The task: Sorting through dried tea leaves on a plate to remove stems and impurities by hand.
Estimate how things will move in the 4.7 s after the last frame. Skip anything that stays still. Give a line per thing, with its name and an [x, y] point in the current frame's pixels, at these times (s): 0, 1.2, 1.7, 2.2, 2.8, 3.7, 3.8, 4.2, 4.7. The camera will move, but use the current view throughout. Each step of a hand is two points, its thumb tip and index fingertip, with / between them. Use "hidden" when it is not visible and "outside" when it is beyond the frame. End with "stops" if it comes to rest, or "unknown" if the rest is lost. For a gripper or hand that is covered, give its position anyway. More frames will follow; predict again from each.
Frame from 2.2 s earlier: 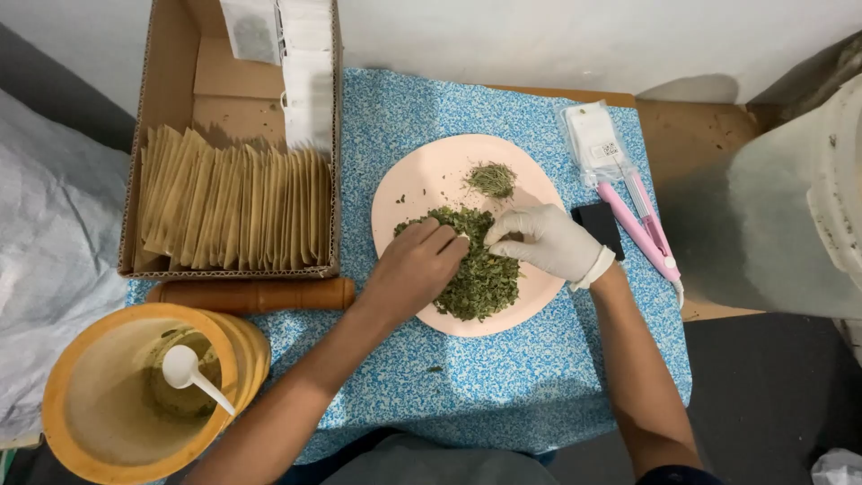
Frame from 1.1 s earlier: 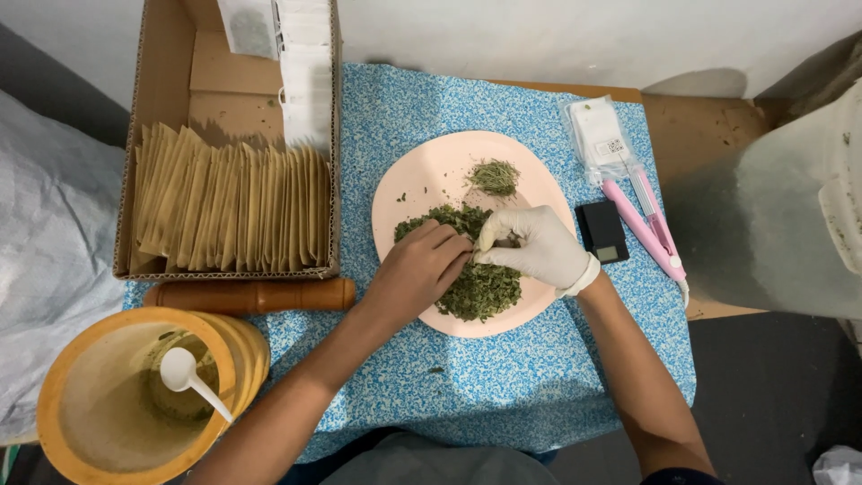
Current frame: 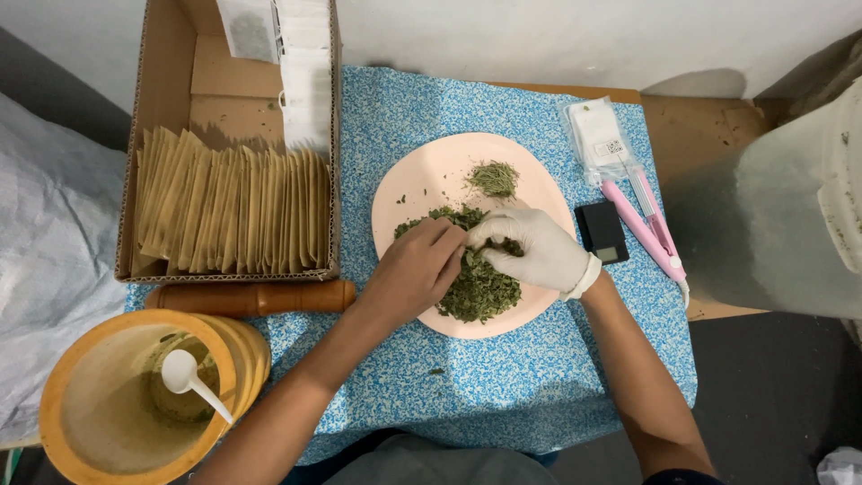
left hand: [460, 245]/[461, 255] [465, 244]/[465, 252] [460, 242]/[458, 252] [468, 246]/[465, 239] [463, 247]/[459, 252] [429, 236]/[447, 225] [437, 235]/[444, 234] [449, 246]/[451, 243] [455, 255]/[455, 255]
right hand: [483, 253]/[466, 243] [474, 249]/[470, 241] [477, 243]/[473, 239] [475, 241]/[471, 238] [488, 217]/[484, 214] [515, 179]/[518, 171] [515, 183]/[521, 170] [471, 260]/[474, 248] [466, 259]/[470, 254]

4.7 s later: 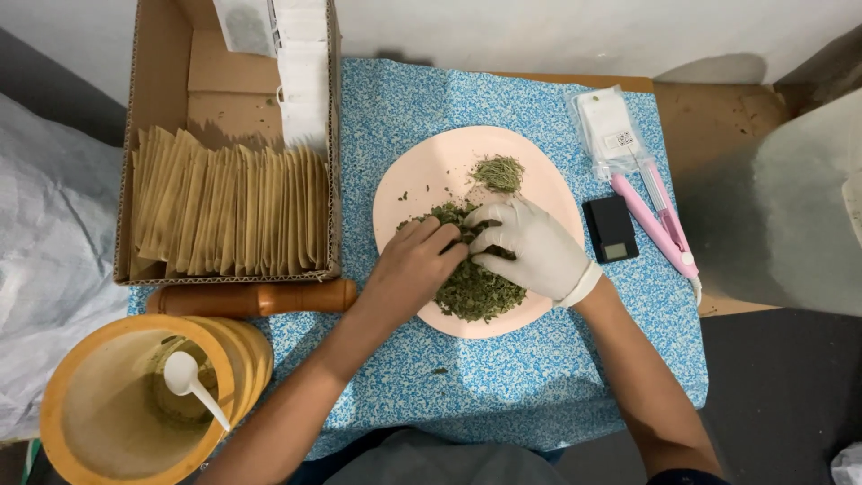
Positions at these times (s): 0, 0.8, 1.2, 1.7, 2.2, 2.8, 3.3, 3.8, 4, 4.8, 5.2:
left hand: [458, 253]/[458, 253] [461, 240]/[452, 249] [465, 240]/[462, 245] [457, 234]/[453, 238] [462, 237]/[458, 239] [463, 238]/[462, 239] [461, 240]/[466, 236] [469, 262]/[464, 252] [472, 262]/[463, 256] [457, 244]/[458, 246] [463, 249]/[464, 251]
right hand: [469, 257]/[474, 252] [466, 258]/[472, 252] [464, 260]/[467, 247] [469, 237]/[468, 227] [520, 176]/[524, 177] [522, 169]/[521, 162] [524, 174]/[524, 165] [507, 231]/[508, 226] [507, 224]/[511, 220] [484, 235]/[489, 229] [473, 247]/[477, 239]

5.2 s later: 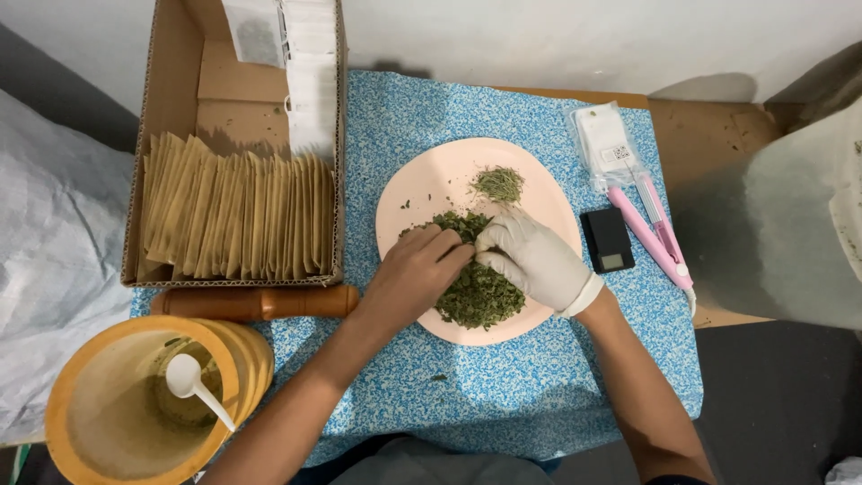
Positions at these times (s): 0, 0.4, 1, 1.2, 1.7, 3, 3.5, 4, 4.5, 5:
pile of dried green tea leaves: [477, 275] [477, 274] [476, 275] [477, 276] [476, 277] [476, 276] [479, 272] [475, 272] [459, 280] [466, 281]
left hand: [464, 257]/[465, 259] [465, 256]/[463, 261] [463, 253]/[458, 260] [462, 254]/[460, 260] [465, 249]/[463, 257] [465, 249]/[467, 249] [465, 249]/[466, 240] [445, 246]/[453, 243] [422, 231]/[422, 231] [436, 260]/[440, 252]
right hand: [473, 256]/[477, 248] [475, 257]/[473, 251] [481, 253]/[475, 248] [476, 253]/[475, 244] [468, 254]/[473, 249] [470, 247]/[470, 246] [530, 188]/[530, 184] [532, 186]/[527, 171] [447, 250]/[430, 215] [467, 264]/[462, 248]

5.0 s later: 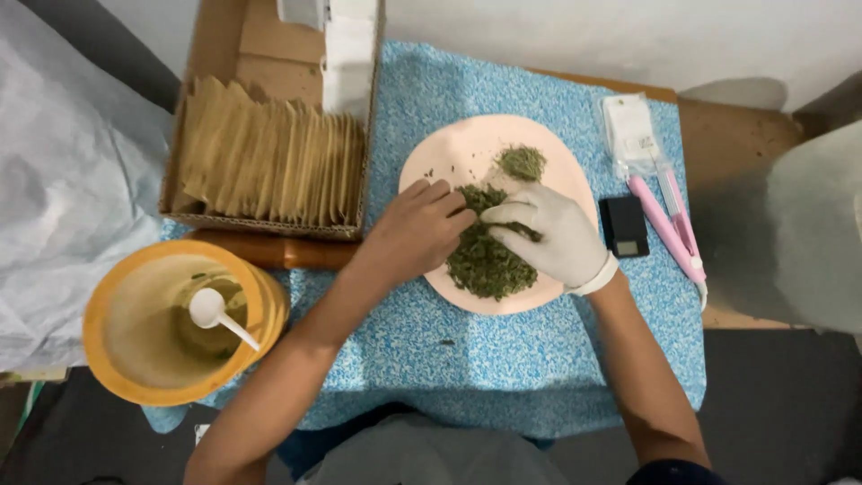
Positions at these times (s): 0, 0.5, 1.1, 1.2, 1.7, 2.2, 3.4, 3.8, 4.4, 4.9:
pile of dried green tea leaves: [485, 249] [480, 242] [479, 243] [478, 243] [486, 241] [485, 240] [489, 243] [489, 242] [490, 244] [500, 238]
left hand: [457, 228]/[462, 220] [464, 226]/[469, 221] [470, 226]/[477, 220] [470, 229]/[476, 222] [481, 256]/[475, 253] [477, 248]/[473, 246] [476, 234]/[477, 239] [477, 237]/[477, 241] [476, 232]/[478, 233] [477, 224]/[479, 222]
right hand: [488, 231]/[485, 216] [483, 271]/[474, 264] [479, 282]/[474, 272] [479, 279]/[475, 271] [488, 258]/[488, 251] [486, 252]/[487, 245] [493, 231]/[491, 224] [497, 231]/[491, 225] [483, 227]/[481, 221] [544, 166]/[550, 164]

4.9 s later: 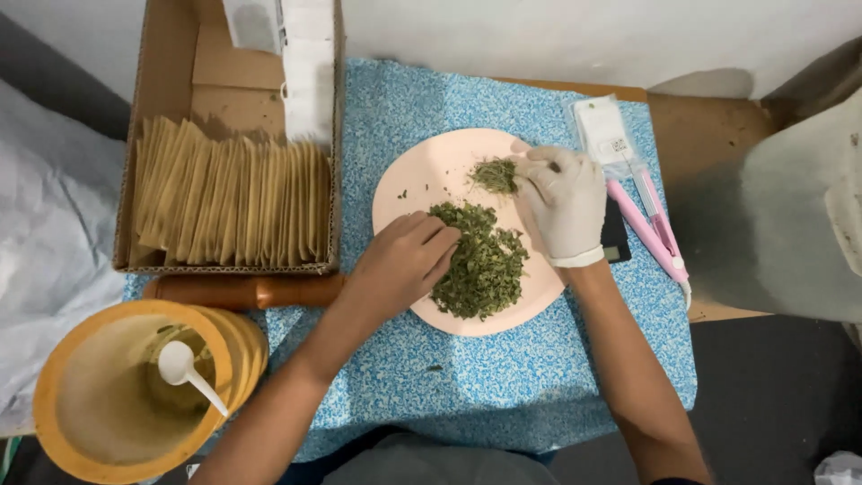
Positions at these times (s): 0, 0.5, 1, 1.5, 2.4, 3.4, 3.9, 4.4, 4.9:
left hand: [453, 248]/[455, 246] [454, 249]/[456, 247] [452, 255]/[456, 255] [457, 261]/[457, 259] [477, 265]/[479, 269] [470, 250]/[469, 250] [472, 241]/[472, 241] stops
right hand: [517, 179]/[523, 177] [509, 176]/[516, 164] [484, 258]/[474, 259] [475, 261]/[478, 258] [489, 252]/[488, 247] [482, 247]/[477, 239] [478, 236]/[475, 221] [482, 245]/[485, 235] [479, 249]/[482, 240]

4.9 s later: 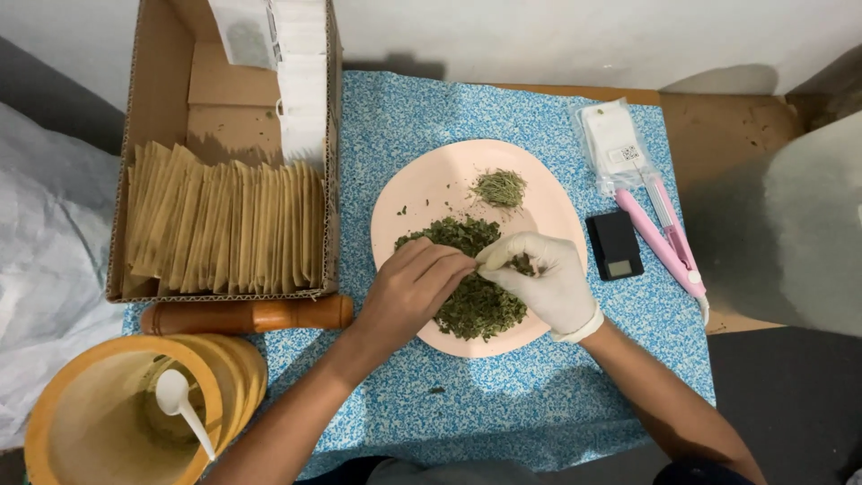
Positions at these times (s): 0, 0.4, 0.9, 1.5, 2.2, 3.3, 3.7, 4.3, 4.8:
right hand: [479, 269]/[482, 260] [481, 271]/[481, 263] [487, 263]/[487, 258] [478, 268]/[487, 269] [484, 259]/[487, 257] [537, 191]/[534, 196] [532, 187]/[527, 181] [477, 260]/[475, 259] [488, 237]/[485, 235]

